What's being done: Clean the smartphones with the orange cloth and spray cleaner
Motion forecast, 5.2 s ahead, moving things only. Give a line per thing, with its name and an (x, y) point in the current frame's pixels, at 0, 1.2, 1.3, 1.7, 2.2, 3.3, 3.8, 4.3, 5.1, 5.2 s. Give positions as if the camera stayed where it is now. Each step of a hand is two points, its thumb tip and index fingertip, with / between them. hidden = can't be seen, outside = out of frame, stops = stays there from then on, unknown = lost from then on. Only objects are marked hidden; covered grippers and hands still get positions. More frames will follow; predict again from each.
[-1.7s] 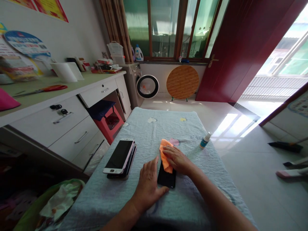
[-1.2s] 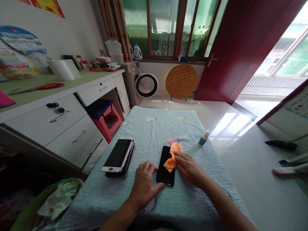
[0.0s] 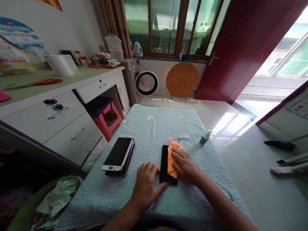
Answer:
orange cleaning cloth: (174, 158) (172, 159) (172, 159) (169, 175) (172, 148) (161, 147) (156, 168) (161, 181) (177, 172) (176, 171)
left hand: (166, 184)/(161, 175) (168, 183)/(161, 175) (168, 183)/(161, 175) (167, 181)/(161, 174) (166, 184)/(161, 175) (167, 184)/(161, 174) (164, 183)/(154, 159) (165, 186)/(161, 162) (176, 187)/(163, 163) (177, 185)/(164, 163)
right hand: (173, 163)/(169, 154) (174, 161)/(169, 159) (175, 164)/(169, 157) (172, 179)/(169, 184) (175, 149)/(171, 151) (164, 149)/(161, 153) (158, 174)/(159, 180) (166, 186)/(162, 192) (182, 173)/(175, 174) (179, 173)/(174, 176)

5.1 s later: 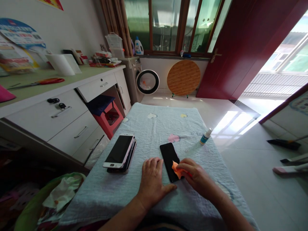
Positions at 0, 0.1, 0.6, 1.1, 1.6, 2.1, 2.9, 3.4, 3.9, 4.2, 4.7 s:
orange cleaning cloth: (177, 169) (176, 169) (165, 146) (171, 140) (178, 156) (183, 179) (168, 141) (161, 144) (160, 165) (165, 177) (177, 166)
left hand: (176, 185)/(164, 161) (177, 183)/(164, 161) (174, 182)/(164, 161) (167, 179)/(164, 162) (167, 179)/(165, 162) (167, 178)/(164, 162) (168, 179)/(165, 162) (167, 178)/(165, 162) (164, 177)/(158, 155) (165, 176)/(160, 156) (172, 181)/(162, 158)
right hand: (182, 171)/(176, 172) (179, 171)/(175, 174) (169, 145)/(165, 148) (175, 141)/(170, 141) (181, 158)/(177, 155) (187, 179)/(182, 183) (171, 141)/(167, 143) (164, 145)/(159, 147) (165, 168)/(163, 172) (170, 178)/(164, 183) (182, 169)/(175, 172)

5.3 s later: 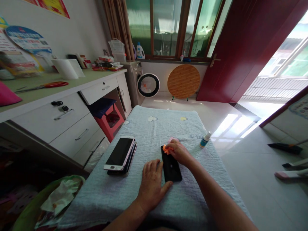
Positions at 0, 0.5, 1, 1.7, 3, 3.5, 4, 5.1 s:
orange cleaning cloth: (166, 150) (179, 147) (182, 167) (175, 164) (154, 159) (157, 138) (154, 161) (159, 161)
dark blue smartphone with black screen: (171, 163) (171, 163) (171, 163) (162, 160) (155, 156) (155, 157) (156, 156) (159, 156)
left hand: (170, 181)/(164, 163) (170, 182)/(163, 163) (171, 183)/(164, 164) (169, 178)/(156, 160) (156, 171)/(153, 178) (155, 171)/(152, 179) (158, 173)/(152, 180) (160, 172)/(158, 179)
right hand: (169, 150)/(165, 150) (181, 147)/(177, 145) (181, 163)/(178, 163) (174, 159)/(173, 156) (158, 162)/(150, 161) (160, 138)/(154, 138) (157, 163)/(150, 164) (161, 163)/(155, 162)

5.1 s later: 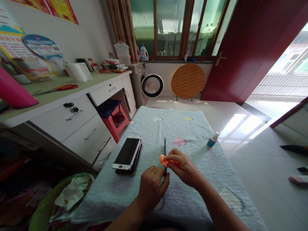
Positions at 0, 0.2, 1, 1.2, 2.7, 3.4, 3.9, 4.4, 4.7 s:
orange cleaning cloth: (166, 161) (167, 163) (162, 142) (163, 136) (159, 161) (160, 150) (159, 156) (171, 164) (172, 147)
dark blue smartphone with black screen: (166, 157) (167, 158) (165, 160) (165, 159) (166, 160) stops
left hand: (167, 173)/(165, 180) (170, 177)/(167, 179) (163, 176)/(167, 173) (162, 175)/(165, 173) (159, 177)/(162, 171) (159, 177)/(160, 175) (160, 177)/(160, 174) (160, 177)/(161, 169) (160, 177)/(161, 169)
right hand: (168, 164)/(162, 162) (170, 166)/(164, 165) (164, 142)/(159, 143) (164, 137)/(161, 136) (161, 163)/(157, 164) (162, 150)/(158, 151) (161, 157)/(158, 160) (174, 165)/(169, 168) (174, 148)/(170, 147)

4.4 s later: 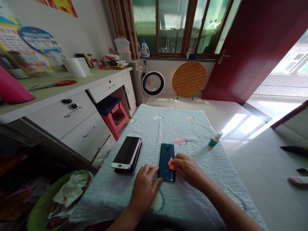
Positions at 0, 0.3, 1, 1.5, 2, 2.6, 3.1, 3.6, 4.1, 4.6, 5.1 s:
orange cleaning cloth: (171, 164) (173, 147) (161, 164) (174, 170) (174, 148) (178, 169) (178, 170) (173, 144) (172, 148) (179, 146) (183, 146)
left hand: (160, 177)/(161, 168) (160, 178)/(161, 169) (160, 178)/(161, 171) (159, 178)/(160, 171) (160, 178)/(161, 171) (161, 177)/(161, 169) (167, 181)/(159, 159) (170, 174)/(160, 151) (163, 177)/(158, 155) (166, 177)/(160, 159) (169, 170)/(164, 157)
right hand: (175, 165)/(170, 168) (175, 147)/(171, 146) (164, 164)/(158, 167) (176, 172)/(172, 176) (175, 148)/(172, 148) (176, 160)/(175, 165) (177, 170)/(173, 171) (174, 144)/(171, 145) (175, 150)/(171, 151) (179, 148)/(176, 147) (183, 146)/(180, 145)

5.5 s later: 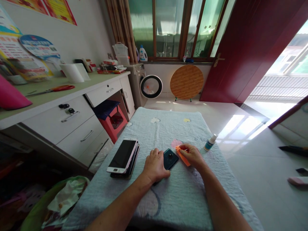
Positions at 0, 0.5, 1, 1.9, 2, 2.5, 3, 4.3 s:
orange cleaning cloth: (183, 156) (186, 158) (181, 156) (183, 156) (183, 156) (182, 156) (179, 156) (176, 166)
left hand: (167, 172)/(164, 157) (167, 174)/(166, 157) (167, 175)/(167, 156) (166, 177)/(167, 159) (165, 176)/(168, 157) (165, 173)/(168, 147) stops
right hand: (179, 150)/(178, 149) (181, 153)/(180, 153) (178, 151)/(176, 151) (178, 151)/(177, 152) (178, 150)/(177, 151) (178, 148)/(175, 147) (175, 147)/(173, 144) (178, 168)/(172, 164)

